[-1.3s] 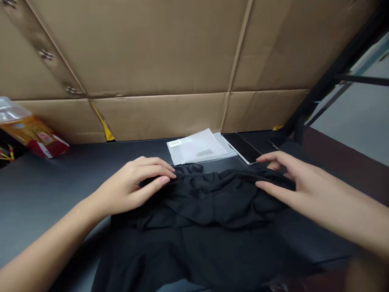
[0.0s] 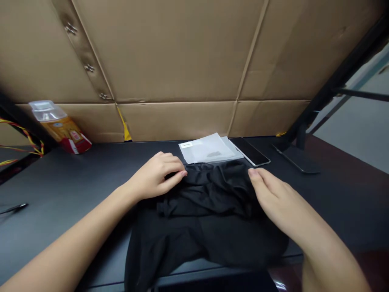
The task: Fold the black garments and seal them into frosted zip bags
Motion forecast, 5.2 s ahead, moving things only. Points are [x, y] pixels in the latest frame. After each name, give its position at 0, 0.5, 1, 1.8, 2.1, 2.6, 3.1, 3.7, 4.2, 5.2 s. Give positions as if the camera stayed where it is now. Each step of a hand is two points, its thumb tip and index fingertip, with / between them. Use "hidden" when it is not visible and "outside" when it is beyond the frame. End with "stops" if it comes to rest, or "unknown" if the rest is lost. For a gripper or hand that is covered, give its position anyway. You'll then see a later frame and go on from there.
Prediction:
black garment: [207, 192] [200, 189] [189, 203] [192, 197] [192, 197] [192, 197] [192, 197] [192, 197] [177, 208] [192, 162]
frosted zip bag: [205, 149] [205, 149] [203, 150] [187, 164] [185, 163] [185, 166] [182, 168] [167, 144] [172, 152] [163, 144]
left hand: [185, 174]/[184, 178] [179, 160]/[180, 166] [191, 191]/[196, 185] [189, 167]/[193, 150] [183, 161]/[188, 159] [188, 164]/[189, 160] [184, 162]/[191, 153] [160, 147]/[164, 143] [159, 156]/[165, 152] [151, 153]/[152, 156]
right hand: [245, 175]/[251, 190] [224, 175]/[226, 167] [215, 144]/[207, 146] [214, 160]/[206, 163] [214, 157]/[207, 158] [216, 157]/[206, 161] [214, 162]/[203, 173] [224, 175]/[200, 168] [201, 195]/[170, 190] [208, 159]/[196, 156]

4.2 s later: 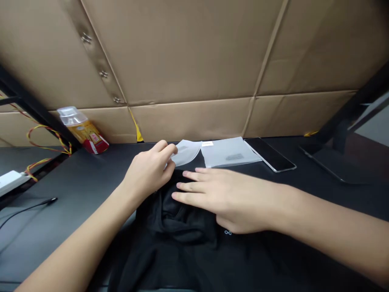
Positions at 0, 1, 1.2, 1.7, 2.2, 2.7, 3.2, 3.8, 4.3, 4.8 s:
black garment: [184, 217] [201, 168] [253, 137] [202, 188] [187, 200] [183, 191] [183, 190] [193, 193] [188, 195] [180, 199]
frosted zip bag: [182, 152] [170, 146] [191, 169] [174, 181] [176, 167] [171, 169] [168, 169] [165, 169] [163, 170] [165, 167]
left hand: [168, 159]/[174, 154] [159, 157]/[161, 159] [176, 176]/[183, 169] [185, 175]/[189, 174] [191, 177]/[193, 176] [187, 164]/[195, 161] unknown
right hand: [211, 204]/[178, 196] [220, 165]/[205, 161] [260, 125]/[258, 122] [221, 213]/[202, 203] [204, 208]/[191, 204] [194, 194]/[187, 192] [195, 203]/[187, 188] [211, 186]/[197, 178] [201, 179]/[196, 166] [176, 202]/[170, 187]

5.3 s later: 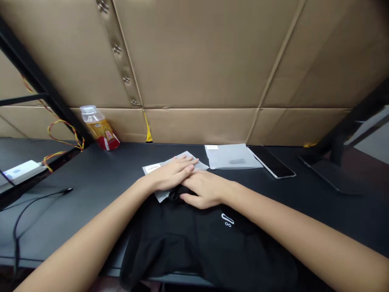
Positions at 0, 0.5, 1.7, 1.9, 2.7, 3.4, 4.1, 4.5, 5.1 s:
black garment: [177, 193] [199, 187] [211, 188] [212, 186] hidden hidden hidden hidden hidden
frosted zip bag: [173, 172] [187, 175] [211, 176] [214, 173] [221, 165] [228, 165] [222, 164] [223, 164] [177, 139]
left hand: [195, 166]/[199, 161] [199, 187]/[203, 156] [199, 191]/[217, 167] [197, 182]/[216, 162] [217, 184]/[217, 182] [205, 168]/[223, 169] [214, 177]/[222, 177] [208, 169]/[217, 169] [167, 144]/[168, 142]
right hand: [182, 196]/[174, 184] [201, 192]/[197, 186] [227, 175]/[224, 175] [234, 174]/[230, 175] [225, 182]/[220, 179] [239, 167]/[233, 167] [228, 178]/[224, 182] [239, 166]/[237, 170] [236, 171]/[234, 172]

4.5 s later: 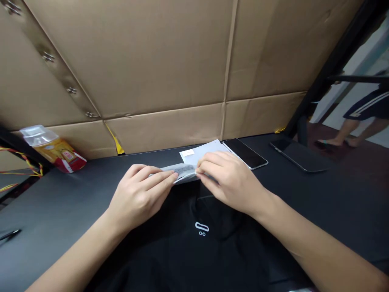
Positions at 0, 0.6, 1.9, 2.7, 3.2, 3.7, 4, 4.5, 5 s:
black garment with white logos: [188, 242] [188, 242] [195, 237] [201, 250] [201, 243] [200, 235] [208, 232] [210, 223] [187, 229]
frosted zip bag: [182, 173] [140, 150] [126, 168] stops
left hand: [169, 181]/[179, 178] [128, 159]/[131, 156] [167, 190]/[176, 183] [138, 217]/[147, 216] unknown
right hand: [200, 171]/[200, 176] [205, 174]/[204, 175] [207, 184]/[207, 182] [213, 207]/[210, 212] unknown

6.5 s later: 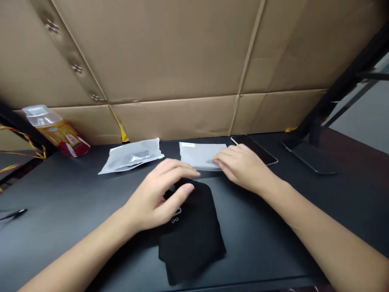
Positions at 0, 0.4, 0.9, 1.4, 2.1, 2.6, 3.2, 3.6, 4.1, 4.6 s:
black garment with white logos: [191, 230] [191, 230] [191, 230] [191, 230] [191, 230] [191, 230] [191, 230] [186, 233] [232, 144] [198, 181]
frosted zip bag: [204, 157] [203, 159] [187, 167] [186, 167] [174, 171] [176, 176] [168, 168] [154, 179] [169, 180] [169, 173]
left hand: [190, 186]/[202, 180] [185, 179]/[190, 175] [178, 172]/[182, 171] [168, 164]/[180, 154] [152, 171]/[144, 183] [169, 191]/[159, 188] [163, 179]/[148, 185] [168, 173]/[155, 184] [175, 174]/[166, 189] [181, 175]/[177, 180]
right hand: [217, 162]/[215, 163] [213, 166]/[207, 169] [200, 171]/[191, 164] [212, 165]/[201, 173] [206, 175]/[200, 179] [198, 176]/[185, 163] [200, 198]/[182, 177] [196, 291]/[166, 224] [225, 154]/[226, 138] [204, 200]/[189, 182]

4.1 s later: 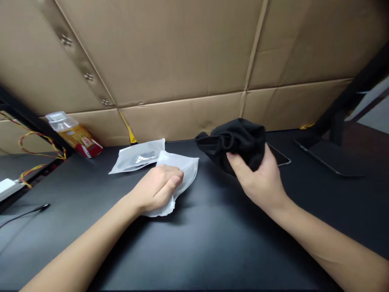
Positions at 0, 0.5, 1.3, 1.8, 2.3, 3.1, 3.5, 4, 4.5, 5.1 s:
black garment with white logos: [237, 144] [202, 181] [217, 162] [199, 185] [197, 173] [201, 170] [196, 180] [196, 180] [199, 193] [200, 193]
frosted zip bag: [173, 180] [173, 173] [167, 180] [167, 185] [164, 192] [164, 185] [161, 187] [166, 187] stops
left hand: [178, 174]/[169, 189] [184, 175]/[180, 180] [188, 178]/[179, 185] [181, 173]/[175, 172] [180, 172]/[174, 172] [188, 174]/[190, 157] [184, 172]/[188, 156] [186, 175]/[187, 159] stops
right hand: [229, 154]/[230, 138] [208, 201]/[192, 182] [216, 167]/[209, 154] [206, 201]/[188, 184] [197, 188]/[184, 173] [184, 194]/[178, 192] [189, 200]/[173, 198] [183, 198]/[175, 197] [201, 170]/[197, 169] [199, 170]/[199, 167]

